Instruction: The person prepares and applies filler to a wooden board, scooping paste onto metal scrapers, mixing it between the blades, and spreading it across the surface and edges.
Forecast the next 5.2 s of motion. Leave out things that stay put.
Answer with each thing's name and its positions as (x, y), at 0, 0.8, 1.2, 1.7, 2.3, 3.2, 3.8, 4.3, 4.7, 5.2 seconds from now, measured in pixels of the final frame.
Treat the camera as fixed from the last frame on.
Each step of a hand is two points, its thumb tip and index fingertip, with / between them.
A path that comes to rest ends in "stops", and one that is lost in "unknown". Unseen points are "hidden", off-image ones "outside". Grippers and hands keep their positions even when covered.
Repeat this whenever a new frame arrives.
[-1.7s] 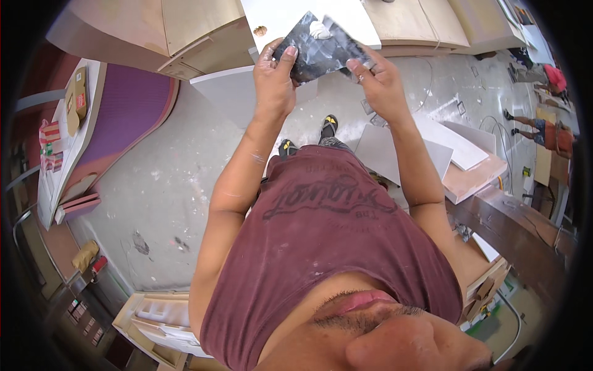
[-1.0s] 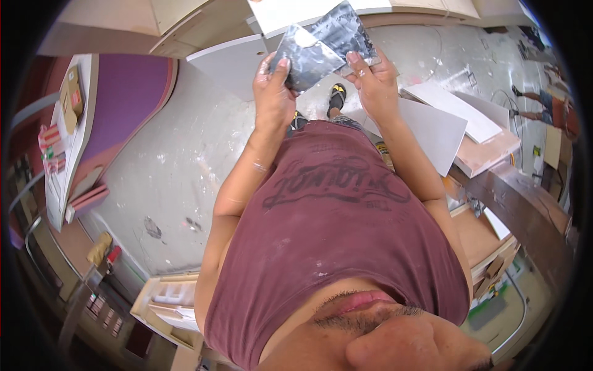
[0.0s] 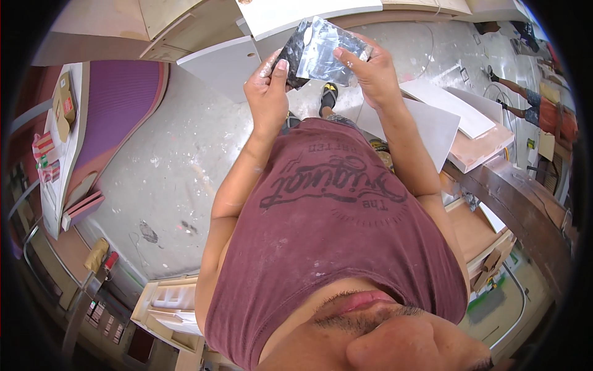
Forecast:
dark metal scraper with white filler: (293, 56) (263, 83) (265, 81) (267, 82) (267, 83) (267, 84) (267, 85) (267, 85) (259, 94) (257, 93)
shiny metal scraper: (332, 52) (364, 27) (364, 28) (372, 24) (374, 29) (381, 28) (372, 25) (346, 28) (348, 29) (356, 27)
left hand: (281, 60)/(284, 49) (240, 89)/(244, 81) stops
right hand: (337, 52)/(335, 37) (367, 46)/(352, 27) (367, 45)/(354, 27) (375, 40)/(364, 22) (377, 46)/(367, 28) (382, 39)/(376, 24) (376, 40)/(367, 23) (349, 45)/(335, 30) (349, 45)/(337, 30) (356, 38)/(350, 22)

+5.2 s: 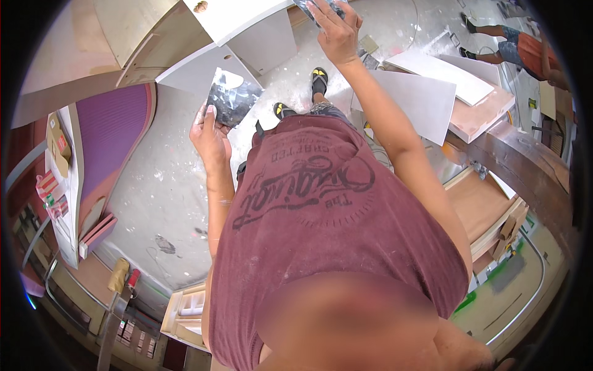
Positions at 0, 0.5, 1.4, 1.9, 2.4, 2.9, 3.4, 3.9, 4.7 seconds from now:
dark metal scraper with white filler: (233, 97) (233, 96) (229, 102) (229, 102) (227, 99) (240, 88) (214, 98) (210, 115) (230, 85)
shiny metal scraper: (320, 8) (300, 18) (296, 17) (289, 25) (282, 44) (269, 82) (244, 58) (219, 37) (297, 45)
left hand: (210, 107)/(212, 98) (209, 106)/(213, 97) (207, 111)/(210, 103) (206, 113)/(209, 104) (206, 110)/(209, 100) (219, 99)/(222, 91) (198, 111)/(200, 107) (195, 128)/(199, 123) (206, 106)/(208, 97)
right hand: (323, 20)/(313, 5) (308, 35)/(289, 24) (305, 33)/(285, 21) (299, 45)/(276, 31) (291, 58)/(275, 46) (283, 83)/(268, 67) outside (225, 44)/(224, 26) (302, 39)/(300, 28)

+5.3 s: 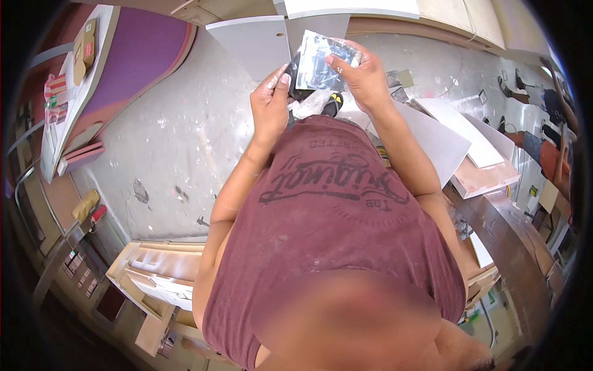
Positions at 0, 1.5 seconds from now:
dark metal scraper with white filler: (295, 76) (227, 79)
shiny metal scraper: (324, 62) (323, 25)
left hand: (283, 76)/(287, 67) (202, 80)/(211, 73)
right hand: (329, 57)/(329, 45) (331, 44)/(316, 27)

